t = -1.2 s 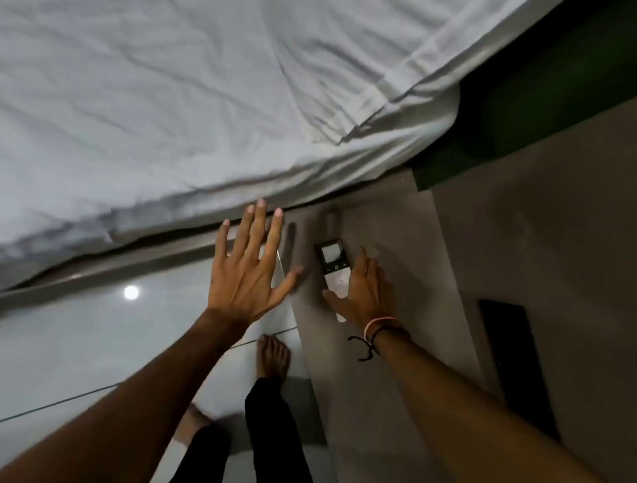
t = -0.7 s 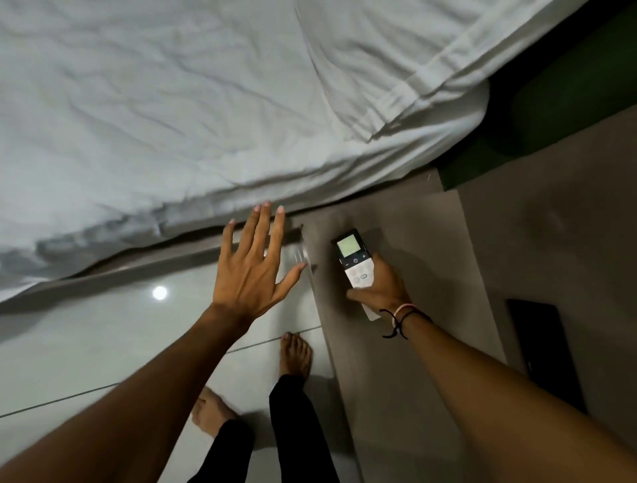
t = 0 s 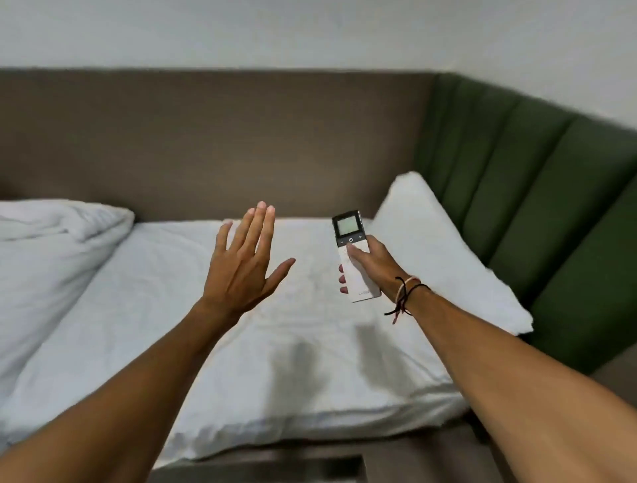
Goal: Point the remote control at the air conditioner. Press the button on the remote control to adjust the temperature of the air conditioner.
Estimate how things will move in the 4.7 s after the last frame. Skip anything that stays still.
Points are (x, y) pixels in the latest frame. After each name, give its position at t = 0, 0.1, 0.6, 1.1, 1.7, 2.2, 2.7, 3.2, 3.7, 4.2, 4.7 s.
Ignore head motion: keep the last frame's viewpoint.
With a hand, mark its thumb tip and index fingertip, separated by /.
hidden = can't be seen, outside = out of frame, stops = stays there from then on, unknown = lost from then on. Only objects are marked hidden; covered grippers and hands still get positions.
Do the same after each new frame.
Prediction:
white and black remote control: (355, 257) (328, 215) outside outside outside outside outside outside outside outside outside
left hand: (289, 256)/(265, 212) (254, 220)/(225, 170) outside unknown
right hand: (347, 248)/(349, 248) (321, 207)/(321, 207) outside outside outside outside outside outside outside outside outside

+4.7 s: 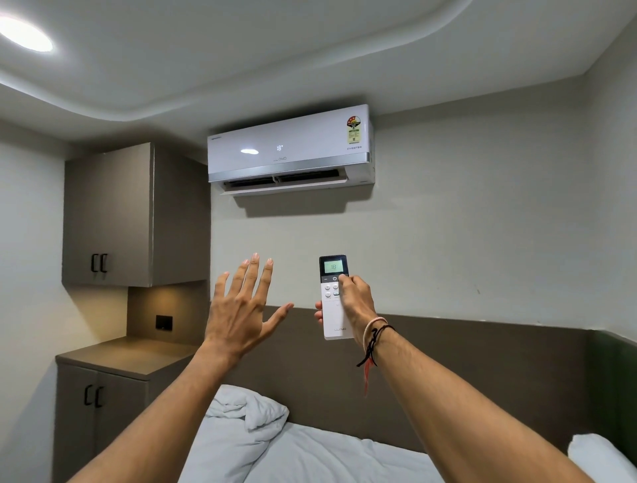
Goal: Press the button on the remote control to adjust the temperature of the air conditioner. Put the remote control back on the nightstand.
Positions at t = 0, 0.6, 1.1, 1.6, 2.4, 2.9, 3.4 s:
white and black remote control: (336, 297) (331, 298) (329, 299) (326, 294) (422, 348) outside outside
left hand: (290, 303)/(265, 268) (287, 306)/(263, 272) (283, 307)/(260, 273) (275, 298)/(254, 264) (374, 344)/(354, 309) outside/(476, 480) outside
right hand: (341, 278)/(336, 288) (337, 280)/(330, 291) (332, 280)/(329, 290) (307, 289)/(318, 291) (402, 339)/(419, 344) outside outside

